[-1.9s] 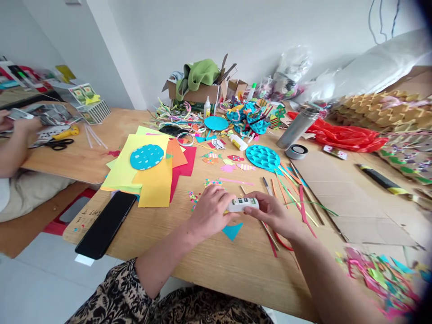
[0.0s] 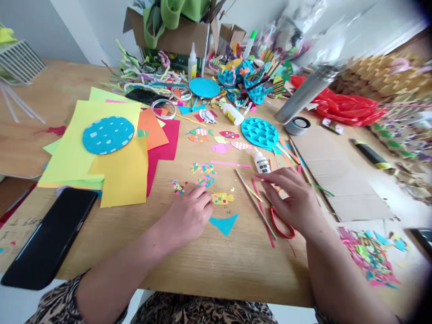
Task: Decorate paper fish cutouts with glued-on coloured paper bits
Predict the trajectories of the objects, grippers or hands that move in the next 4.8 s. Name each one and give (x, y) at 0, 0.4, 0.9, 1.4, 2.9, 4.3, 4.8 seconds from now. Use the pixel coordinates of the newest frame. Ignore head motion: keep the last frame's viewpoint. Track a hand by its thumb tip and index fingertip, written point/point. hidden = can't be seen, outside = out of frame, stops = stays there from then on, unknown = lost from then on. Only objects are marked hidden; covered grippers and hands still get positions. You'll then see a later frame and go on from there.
clear glue bottle with yellow label: (232, 112) (232, 112) (232, 112) (229, 109) (266, 179) (252, 175) (253, 170)
right hand: (264, 186)/(253, 178) (336, 163)/(336, 159) (345, 129)/(340, 130) (227, 115)/(234, 108) (280, 169)/(271, 158) (284, 136)/(263, 161) (280, 135)/(259, 152)

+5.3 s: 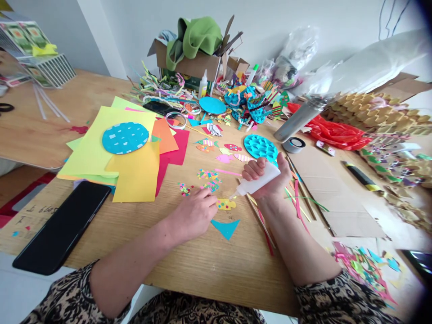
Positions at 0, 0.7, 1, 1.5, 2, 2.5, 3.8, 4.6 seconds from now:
clear glue bottle with yellow label: (258, 180) (252, 184) (241, 190) (235, 187) (242, 185) (254, 176) (249, 164) (249, 165)
left hand: (212, 212)/(212, 215) (227, 208)/(223, 201) (228, 210)/(221, 211) (222, 205)/(214, 204) (228, 204)/(220, 198) (207, 179)/(214, 192) (211, 184)/(211, 199) (208, 180)/(210, 193)
right hand: (285, 149)/(265, 170) (265, 161)/(260, 168) (259, 162)/(244, 170) (275, 157)/(236, 163) (272, 155)/(248, 170) (295, 148)/(264, 163) (252, 158)/(256, 149) (251, 156)/(250, 155)

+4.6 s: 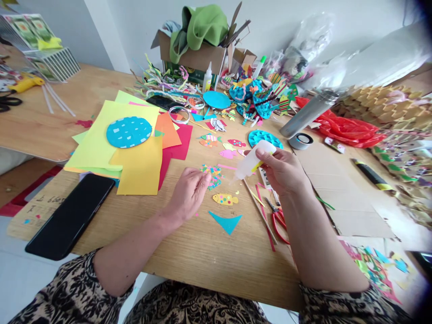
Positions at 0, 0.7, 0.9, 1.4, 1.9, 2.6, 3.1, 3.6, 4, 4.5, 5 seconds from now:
clear glue bottle with yellow label: (253, 160) (255, 158) (255, 159) (254, 161) (255, 160) (264, 176) (264, 182) stops
left hand: (210, 174)/(212, 188) (210, 175)/(215, 181) (210, 175)/(216, 182) (211, 176)/(216, 184) (212, 177)/(216, 185) (213, 178)/(216, 187) (215, 180)/(215, 188) stops
right hand: (255, 151)/(254, 150) (257, 147)/(257, 150) (258, 146)/(259, 151) (258, 145)/(259, 150) (260, 145)/(262, 151) (283, 155)/(270, 166) (271, 174)/(267, 174) (268, 174)/(265, 175) (267, 175)/(265, 176) stops

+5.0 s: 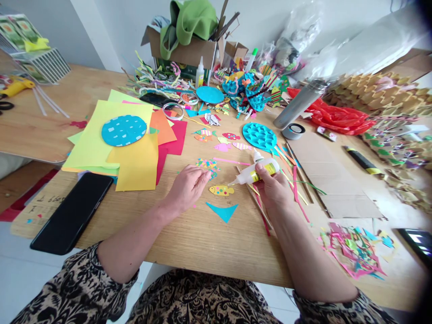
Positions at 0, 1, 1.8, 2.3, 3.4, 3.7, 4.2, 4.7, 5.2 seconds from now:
clear glue bottle with yellow label: (257, 171) hidden (273, 222) (263, 231) (247, 190) stops

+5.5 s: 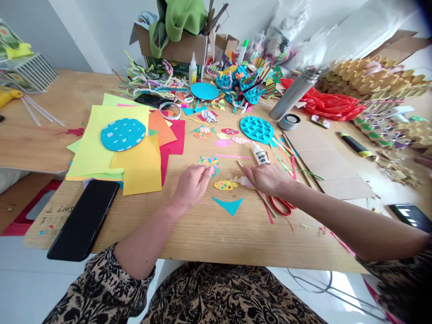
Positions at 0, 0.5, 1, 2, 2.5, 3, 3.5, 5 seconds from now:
clear glue bottle with yellow label: (248, 182) (247, 182) (240, 174) (232, 171) (236, 171) (236, 170) (236, 170) (256, 181)
left hand: (213, 168)/(213, 177) (214, 168)/(214, 177) (213, 168)/(214, 177) (211, 166)/(212, 174) (211, 166)/(213, 174) (211, 167)/(213, 174) (211, 167)/(213, 174) (217, 181)/(219, 181)
right hand: (242, 169)/(254, 184) (243, 170)/(253, 182) (238, 162)/(244, 174) (231, 160)/(235, 167) (235, 160)/(241, 168) (235, 159)/(241, 169) (234, 160)/(241, 169) (243, 176)/(252, 182)

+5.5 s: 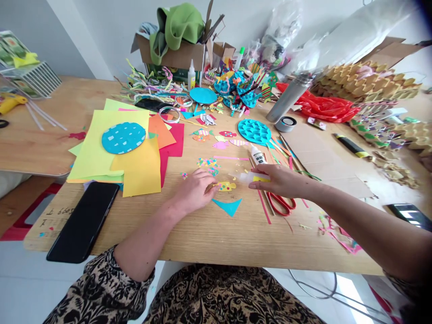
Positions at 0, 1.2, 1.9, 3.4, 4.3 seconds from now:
clear glue bottle with yellow label: (253, 179) (249, 184) (247, 185) (250, 191) (248, 192)
right hand: (249, 184)/(252, 180) (243, 191)/(251, 187) (242, 191)/(250, 187) (244, 197)/(254, 195) (244, 198)/(253, 193)

